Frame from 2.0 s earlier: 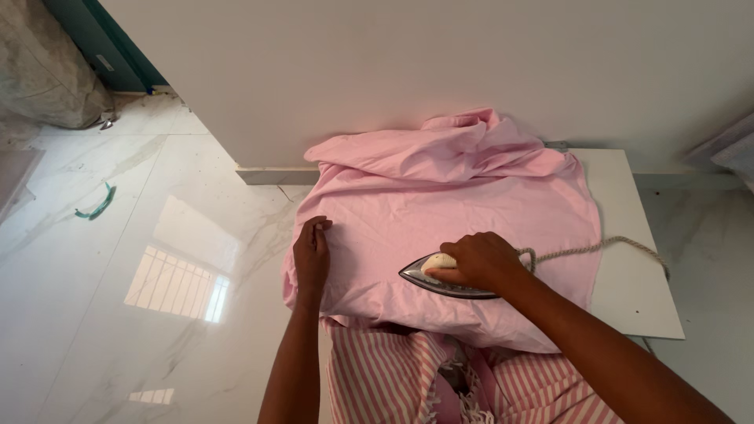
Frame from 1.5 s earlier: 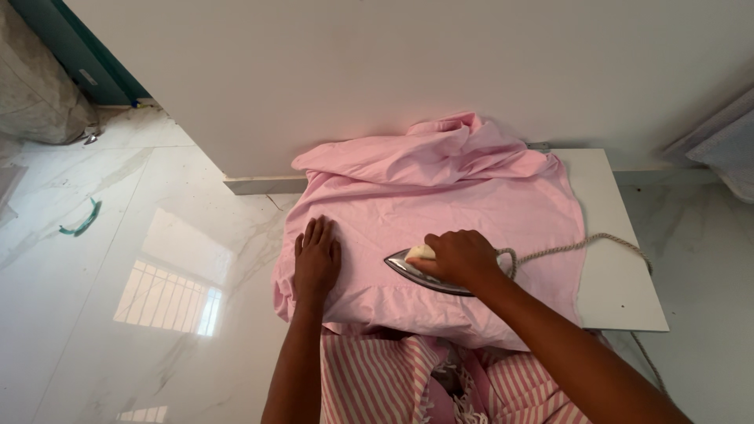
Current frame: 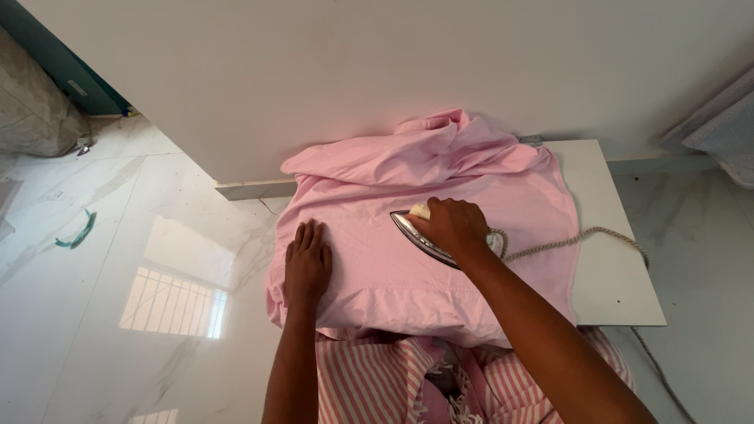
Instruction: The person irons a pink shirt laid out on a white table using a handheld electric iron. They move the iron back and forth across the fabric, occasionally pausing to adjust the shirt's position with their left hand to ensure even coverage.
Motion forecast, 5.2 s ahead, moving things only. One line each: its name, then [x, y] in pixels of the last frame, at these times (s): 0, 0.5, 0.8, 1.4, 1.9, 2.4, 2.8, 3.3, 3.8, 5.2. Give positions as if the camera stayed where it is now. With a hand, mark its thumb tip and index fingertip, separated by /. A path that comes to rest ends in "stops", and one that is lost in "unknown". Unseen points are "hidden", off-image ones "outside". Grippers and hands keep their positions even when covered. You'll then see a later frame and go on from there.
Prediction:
electric iron with cream handle: [434, 236] [448, 232] [459, 231] [476, 228] [489, 226] [501, 224] [508, 222] [516, 221] [527, 220] [536, 219]
right hand: [407, 220]/[436, 215] [422, 214]/[450, 211] [432, 211]/[460, 209] [452, 206]/[480, 204] [465, 203]/[492, 201] [475, 202]/[506, 199] [484, 200]/[515, 199] [492, 196]/[523, 197] [503, 195]/[535, 199] [513, 193]/[544, 200]

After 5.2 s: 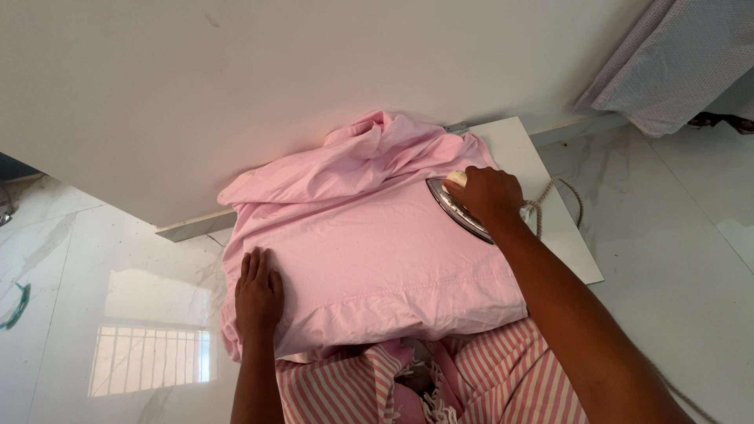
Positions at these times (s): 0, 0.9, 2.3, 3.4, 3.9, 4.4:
electric iron with cream handle: [469, 207] [476, 218] [468, 247] [466, 251] [459, 238] [449, 226]
right hand: [443, 186]/[473, 187] [448, 202]/[477, 195] [446, 251]/[464, 232] [443, 258]/[460, 238] [431, 239]/[457, 224] [423, 219]/[452, 208]

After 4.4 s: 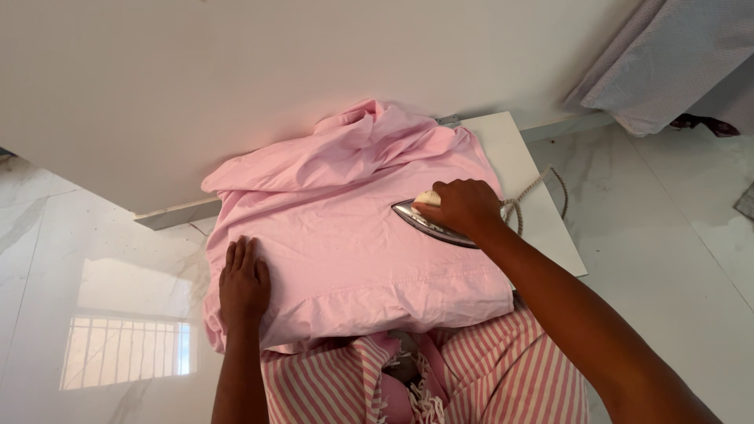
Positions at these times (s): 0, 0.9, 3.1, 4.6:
electric iron with cream handle: [441, 219] [434, 215] [440, 193] [450, 201]
left hand: [258, 260]/[252, 240] [346, 232]/[331, 210] [336, 228]/[324, 207] [336, 229]/[324, 206]
right hand: [415, 211]/[444, 201] [408, 212]/[431, 198] [412, 172]/[442, 171] [420, 185]/[446, 177]

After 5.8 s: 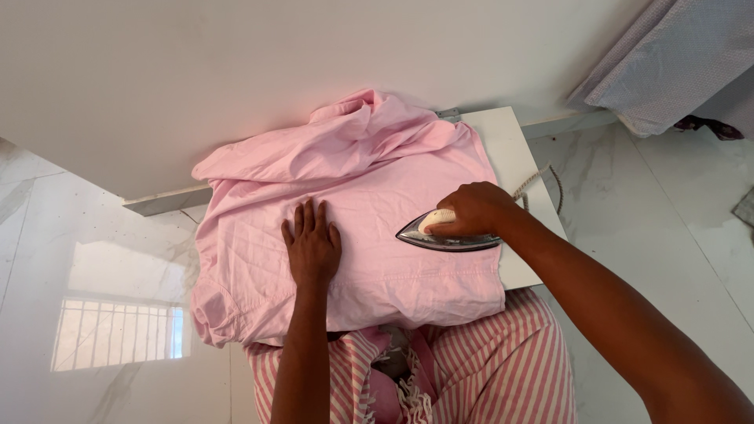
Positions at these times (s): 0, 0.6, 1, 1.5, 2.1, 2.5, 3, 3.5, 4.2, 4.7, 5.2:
electric iron with cream handle: [452, 230] [451, 242] [451, 240] [446, 220] [443, 204] [432, 214] [428, 205] [425, 202] [398, 213] [328, 224] [279, 222]
left hand: [332, 225]/[319, 201] [332, 224]/[319, 201] [333, 225]/[320, 202] [332, 225]/[320, 201] [332, 224]/[319, 201] [331, 224]/[319, 202] [346, 238]/[344, 216] [514, 258]/[520, 241] [511, 257]/[514, 234] [502, 252]/[508, 227] [496, 251]/[499, 224]
right hand: [429, 235]/[443, 223] [435, 254]/[448, 234] [431, 250]/[449, 231] [419, 218]/[442, 207] [417, 193]/[444, 186] [406, 215]/[428, 205] [399, 198]/[424, 187] [397, 195]/[420, 184] [377, 222]/[389, 204] [300, 226]/[323, 211] [245, 224]/[275, 207]

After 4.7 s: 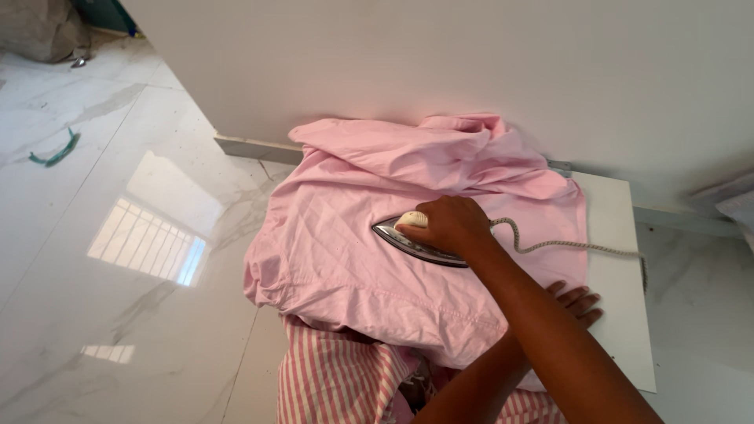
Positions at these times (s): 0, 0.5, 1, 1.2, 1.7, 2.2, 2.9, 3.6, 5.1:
electric iron with cream handle: [424, 238] [378, 219] [346, 203] [340, 199] [369, 217] [349, 254] [325, 256] [346, 236] [429, 222]
left hand: [584, 333]/[599, 309] [581, 330]/[594, 304] [578, 331]/[592, 303] [578, 330]/[591, 304] [576, 331]/[589, 305] [578, 328]/[589, 303] [577, 327]/[586, 304] [576, 328]/[581, 305] [518, 334]/[523, 318]
right hand: [399, 230]/[421, 223] [350, 209]/[378, 202] [315, 189]/[348, 184] [309, 185]/[342, 176] [341, 200]/[368, 197] [319, 251]/[348, 243] [294, 256]/[324, 244] [316, 227]/[346, 220] [402, 205]/[423, 201]

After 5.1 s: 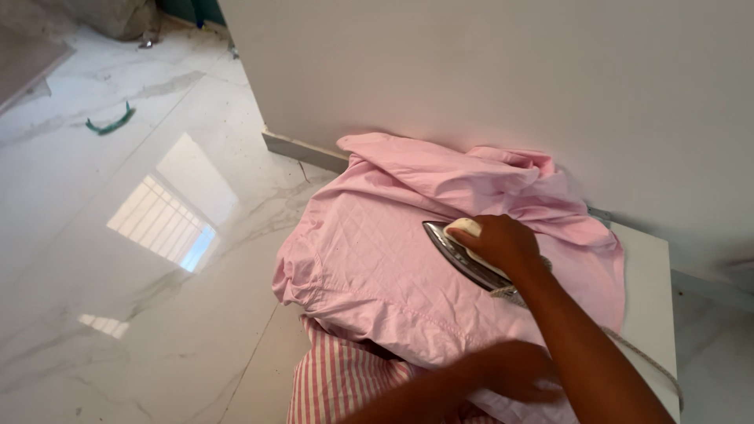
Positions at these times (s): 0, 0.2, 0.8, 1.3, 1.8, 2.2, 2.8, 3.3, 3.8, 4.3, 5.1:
electric iron with cream handle: [472, 253] [484, 256] [518, 271] [547, 286] [580, 299] [590, 302] [587, 314] [571, 317] [472, 262] [416, 253] [382, 223]
left hand: [544, 380]/[549, 364] [455, 282]/[457, 278] [428, 242]/[423, 213] [430, 244]/[424, 215] [431, 244]/[426, 216] [432, 245]/[426, 216] [430, 245]/[425, 216] [429, 244]/[424, 215] [387, 235]/[382, 209] [341, 239]/[329, 217] [330, 241]/[324, 223]
right hand: [449, 232]/[467, 231] [463, 233]/[478, 233] [499, 246]/[523, 250] [530, 258]/[554, 262] [565, 266]/[589, 274] [575, 268]/[599, 276] [569, 286]/[593, 292] [554, 296]/[571, 300] [450, 243]/[470, 239] [392, 237]/[413, 229] [360, 199]/[373, 197]

